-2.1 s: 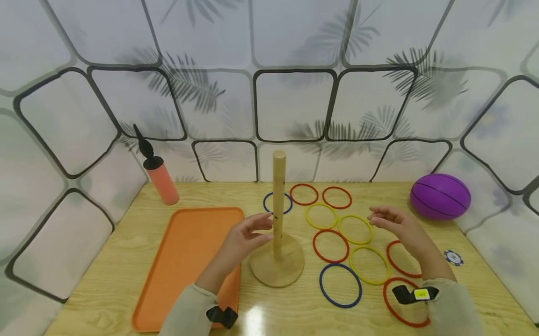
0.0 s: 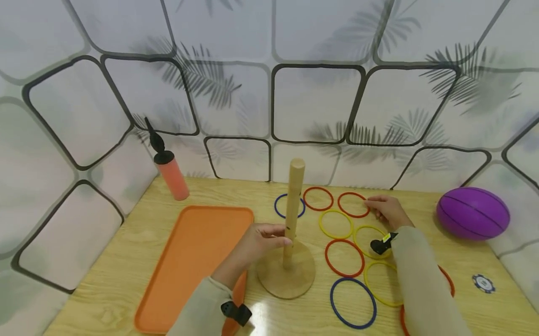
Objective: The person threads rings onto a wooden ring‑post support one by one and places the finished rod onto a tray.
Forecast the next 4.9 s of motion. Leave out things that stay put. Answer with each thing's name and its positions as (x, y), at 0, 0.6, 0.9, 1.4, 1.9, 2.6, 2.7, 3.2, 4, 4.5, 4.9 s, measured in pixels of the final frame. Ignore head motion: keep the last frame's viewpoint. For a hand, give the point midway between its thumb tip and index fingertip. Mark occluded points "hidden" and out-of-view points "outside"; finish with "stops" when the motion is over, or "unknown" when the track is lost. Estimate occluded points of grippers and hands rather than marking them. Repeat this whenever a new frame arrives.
red plastic ring: (354, 204) (353, 206) (354, 205) (364, 204) (372, 191) (362, 177) (361, 174) (328, 158) (304, 185) (300, 204) (297, 222)
left hand: (293, 235) (293, 234) (294, 234) (293, 234) (294, 233) (293, 233) (293, 233) (291, 232) (268, 254) stops
right hand: (364, 201) (365, 208) (368, 206) (375, 199) (384, 181) (375, 161) (373, 157) (341, 140) (316, 165) (312, 185) (310, 206)

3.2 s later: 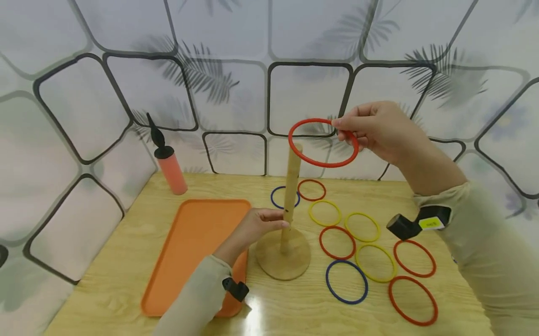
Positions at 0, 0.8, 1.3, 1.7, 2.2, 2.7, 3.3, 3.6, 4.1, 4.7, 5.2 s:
red plastic ring: (323, 142) (301, 168) (298, 187) (295, 206) (297, 228) (291, 246) (285, 250) stops
left hand: (288, 218) (267, 241) stops
right hand: (334, 128) (312, 152) (308, 172) (306, 192) (306, 216) (299, 233) (294, 236) (295, 236) (296, 236) (310, 239) (350, 245)

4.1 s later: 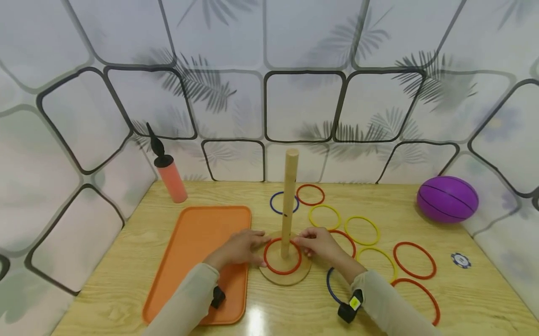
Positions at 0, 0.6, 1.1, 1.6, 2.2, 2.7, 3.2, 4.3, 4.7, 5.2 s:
red plastic ring: (415, 303) (415, 303) (415, 303) (415, 303) (415, 303) (415, 303) (415, 303) (426, 305) (426, 286) (413, 260)
right hand: (295, 241) (310, 242) (349, 248) (399, 267) (428, 285) (427, 289) (424, 291) (431, 288) (438, 272) (425, 245)

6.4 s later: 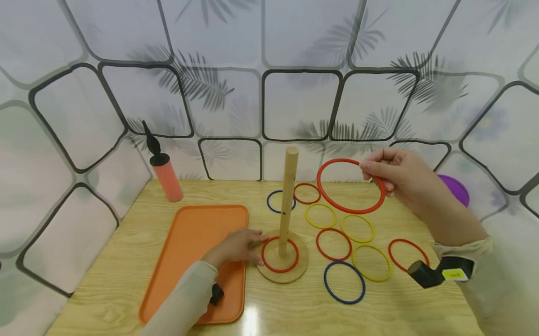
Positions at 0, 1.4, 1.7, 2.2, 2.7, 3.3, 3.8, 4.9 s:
red plastic ring: (351, 186) (295, 186) (294, 211) (292, 228) (286, 246) (282, 253) stops
right hand: (362, 167) (306, 169) (303, 194) (300, 212) (293, 231) (291, 239) (296, 236) (346, 219)

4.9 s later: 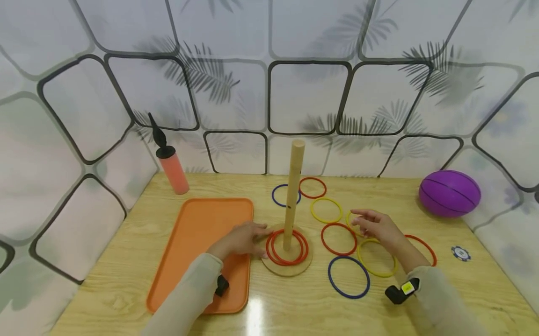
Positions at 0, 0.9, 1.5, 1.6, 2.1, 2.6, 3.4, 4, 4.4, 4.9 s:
yellow plastic ring: (364, 224) (364, 224) (364, 224) (364, 224) (364, 224) (370, 229) (368, 222) (372, 196) (370, 179) (361, 161)
right hand: (352, 215) (376, 205) (371, 213) (371, 213) (368, 214) (367, 215) (373, 210) (380, 187) (380, 166) (372, 144)

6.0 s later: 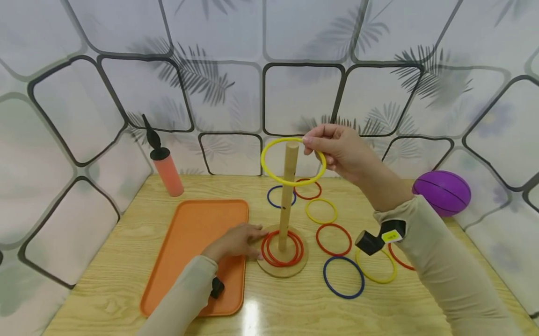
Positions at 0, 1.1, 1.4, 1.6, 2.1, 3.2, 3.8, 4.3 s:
yellow plastic ring: (293, 161) (292, 215) (294, 222) (291, 229) (288, 241) (293, 248) stops
right hand: (306, 142) (299, 198) (299, 207) (296, 213) (293, 224) (305, 225) (328, 222) (345, 222)

